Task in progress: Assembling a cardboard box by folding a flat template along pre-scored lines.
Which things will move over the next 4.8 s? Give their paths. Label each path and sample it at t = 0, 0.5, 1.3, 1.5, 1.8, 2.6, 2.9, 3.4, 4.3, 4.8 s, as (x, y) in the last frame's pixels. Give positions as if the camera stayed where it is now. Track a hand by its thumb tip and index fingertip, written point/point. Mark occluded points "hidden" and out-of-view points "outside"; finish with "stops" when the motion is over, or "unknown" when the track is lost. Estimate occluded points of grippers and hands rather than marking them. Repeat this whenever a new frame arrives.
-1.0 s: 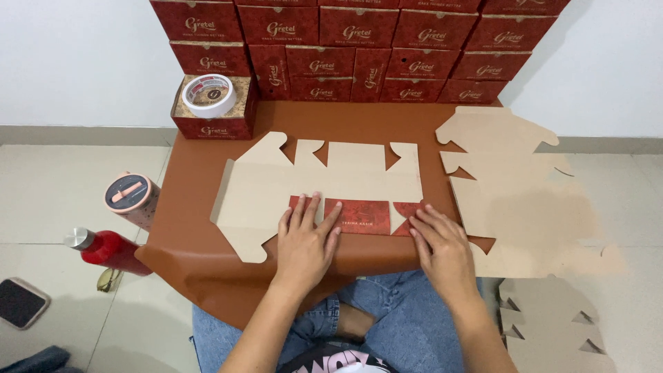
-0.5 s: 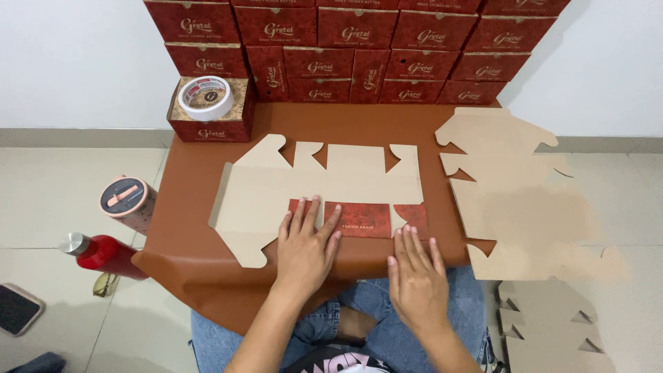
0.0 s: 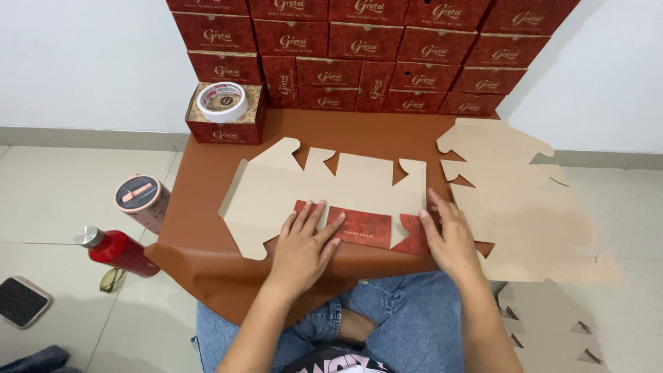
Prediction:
red and tan cardboard box template: (340, 197) (341, 206) (337, 200) (336, 200) (337, 201) (330, 199) (328, 199) (322, 194) (328, 195) (329, 200)
left hand: (339, 241)/(345, 218) (313, 240)/(331, 228) (343, 236)/(336, 215) (344, 235)/(340, 203) (345, 235)/(340, 201) (349, 234)/(348, 207) (349, 232)/(348, 206) (347, 228)/(346, 206) (350, 227)/(331, 207) (341, 223)/(335, 224)
right hand: (422, 215)/(430, 193) (426, 230)/(441, 189) (404, 239)/(390, 222) (413, 217)/(404, 200) (397, 210)/(412, 187) (363, 206)/(352, 193) (356, 162)/(351, 151) (341, 178)/(328, 174) (449, 226)/(435, 203) (405, 260)/(410, 248)

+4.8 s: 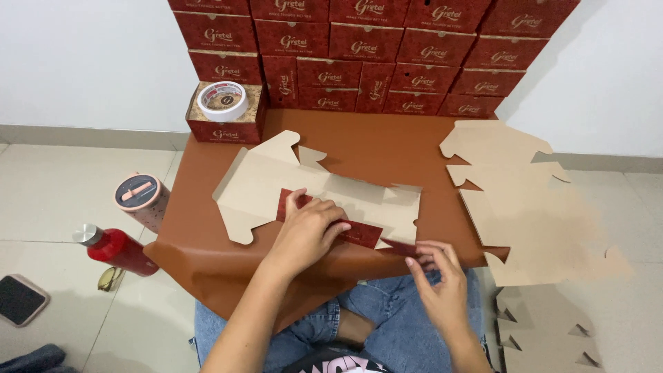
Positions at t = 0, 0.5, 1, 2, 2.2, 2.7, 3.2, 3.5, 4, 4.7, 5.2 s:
red and tan cardboard box template: (334, 202) (327, 201) (328, 201) (340, 189) (340, 188) (343, 189) (343, 186) (342, 185) (340, 184) (330, 183) (332, 184)
left hand: (346, 226)/(340, 226) (339, 224)/(338, 228) (352, 238)/(356, 236) (328, 248)/(327, 234) (318, 246)/(317, 243) (318, 237)/(313, 236) (325, 230)/(327, 218) (325, 229)/(326, 221) (325, 230)/(329, 221) (340, 236)/(341, 225) (340, 236)/(342, 226)
right hand: (409, 263)/(414, 252) (382, 244)/(378, 230) (406, 222)/(382, 208) (365, 217)/(341, 199) (356, 217)/(347, 210) (356, 219)/(359, 220) (400, 204)/(399, 182) (393, 209)/(391, 202) (363, 214)/(362, 211) (370, 217)/(356, 189) (370, 225)/(351, 209)

